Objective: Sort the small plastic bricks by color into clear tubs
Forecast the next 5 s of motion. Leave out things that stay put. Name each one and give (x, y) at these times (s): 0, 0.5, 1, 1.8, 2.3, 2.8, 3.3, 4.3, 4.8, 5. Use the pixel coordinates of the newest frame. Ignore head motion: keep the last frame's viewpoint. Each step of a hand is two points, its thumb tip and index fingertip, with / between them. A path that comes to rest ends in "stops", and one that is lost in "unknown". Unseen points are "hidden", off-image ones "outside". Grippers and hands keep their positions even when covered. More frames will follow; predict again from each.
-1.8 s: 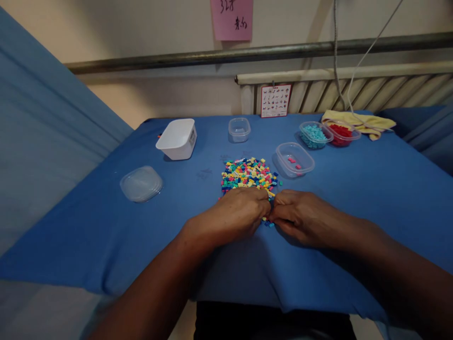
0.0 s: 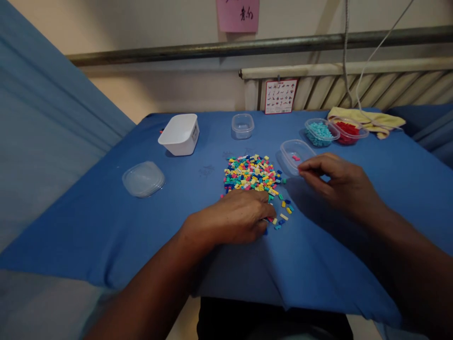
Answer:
small pink brick: (270, 219) (272, 202) (275, 184) (275, 184) (277, 186) (291, 178) (296, 171) hidden hidden hidden
left hand: (266, 224)/(271, 225) (267, 216)/(267, 222) (279, 189)/(273, 187) (277, 189)/(275, 182) (280, 188)/(275, 184) (263, 210)/(272, 208) (249, 223)/(258, 228) (250, 210)/(252, 219) (264, 210)/(261, 207) (245, 219)/(250, 221)
right hand: (304, 174)/(297, 173) (315, 157)/(307, 155) (275, 193)/(270, 181) (276, 190)/(274, 183) (280, 189)/(278, 189) (295, 179)/(293, 181) (301, 171)/(297, 173) (293, 182)/(286, 181) (269, 210)/(264, 210) (272, 203)/(270, 204)

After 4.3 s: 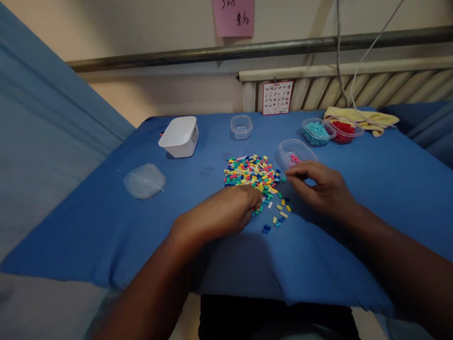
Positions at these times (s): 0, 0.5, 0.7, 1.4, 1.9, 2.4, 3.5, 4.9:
small pink brick: hidden hidden (249, 213) (276, 187) (277, 182) (279, 181) hidden hidden
left hand: (250, 209)/(253, 217) (263, 208)/(261, 205) (245, 217)/(251, 219) (285, 190)/(270, 188) (281, 184)/(276, 178) (282, 185)/(280, 181) (233, 179)/(236, 178) (275, 181)/(274, 176)
right hand: (291, 180)/(285, 179) (269, 208)/(264, 208) (272, 201)/(270, 202) (279, 193)/(277, 192) (282, 187)/(276, 186) (281, 186)/(278, 184) (272, 188)/(266, 189) (270, 180)/(275, 179)

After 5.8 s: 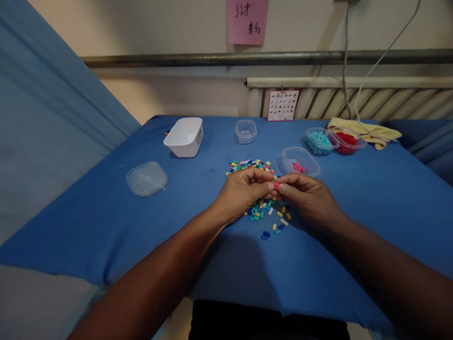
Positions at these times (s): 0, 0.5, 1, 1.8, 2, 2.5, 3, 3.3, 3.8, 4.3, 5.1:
small pink brick: hidden hidden hidden hidden hidden (228, 200) (248, 199) (257, 197) (273, 195) (277, 199) (300, 163)
left hand: (284, 187)/(274, 181) (284, 187)/(275, 182) (238, 168)/(235, 169) unknown
right hand: (276, 186)/(274, 184) (275, 187)/(274, 185) (307, 167)/(300, 156) (277, 205)/(268, 205) (276, 206)/(267, 205) (277, 207)/(267, 206) (270, 210)/(258, 204) (276, 205)/(267, 203) (273, 196)/(271, 197) (277, 198)/(278, 205) (303, 168)/(300, 166)

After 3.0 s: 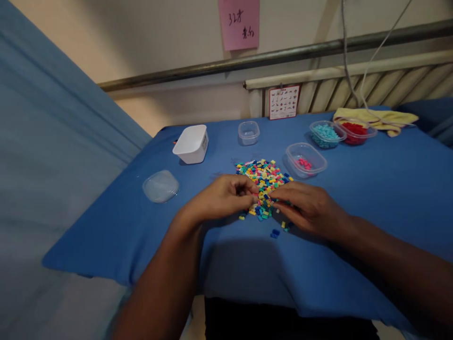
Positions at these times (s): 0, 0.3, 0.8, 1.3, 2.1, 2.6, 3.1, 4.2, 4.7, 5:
small pink brick: (256, 197) (264, 195) (280, 192) (284, 196) (306, 158) hidden hidden hidden hidden hidden
left hand: (259, 202)/(257, 201) (286, 202)/(280, 198) (287, 197)/(277, 190) (288, 204)/(282, 199) (253, 199)/(256, 202) (246, 206)/(248, 210) (259, 195)/(261, 195) (265, 188)/(264, 185) stops
right hand: (278, 207)/(266, 202) (284, 202)/(274, 200) (280, 193)/(278, 194) (283, 195)/(286, 201) (309, 163)/(306, 161) (263, 207)/(263, 208) (273, 202)/(268, 203) (267, 200)/(268, 201) (265, 202)/(266, 206) (263, 201)/(265, 202)

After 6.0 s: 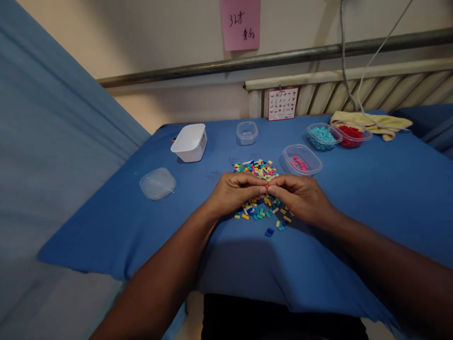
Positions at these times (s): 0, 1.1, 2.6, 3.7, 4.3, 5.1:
left hand: (271, 192)/(268, 186) (248, 209)/(249, 203) (246, 204)/(247, 205) (277, 192)/(273, 187) (277, 191)/(274, 187) (272, 188)/(276, 187)
right hand: (268, 188)/(266, 194) (276, 199)/(272, 202) (279, 202)/(274, 202) (271, 188)/(273, 190) (271, 184)/(274, 187) (273, 182)/(276, 181)

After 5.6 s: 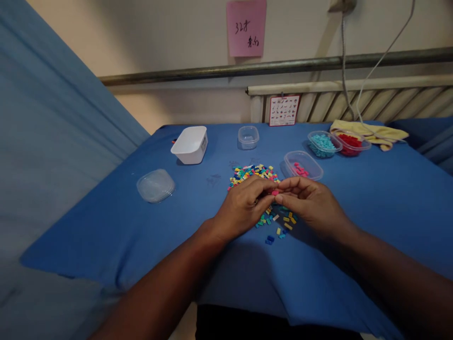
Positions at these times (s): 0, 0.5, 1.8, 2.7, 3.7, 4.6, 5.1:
left hand: (277, 197)/(280, 191) (254, 190)/(257, 192) (268, 192)/(270, 191) (277, 192)/(275, 187) (241, 202)/(242, 205) (264, 192)/(264, 187) (264, 195)/(264, 191)
right hand: (271, 195)/(276, 189) (309, 166)/(302, 163) (268, 197)/(271, 190) (273, 191)/(274, 189) (288, 192)/(275, 188) (278, 195)/(273, 199) (280, 198)/(277, 199)

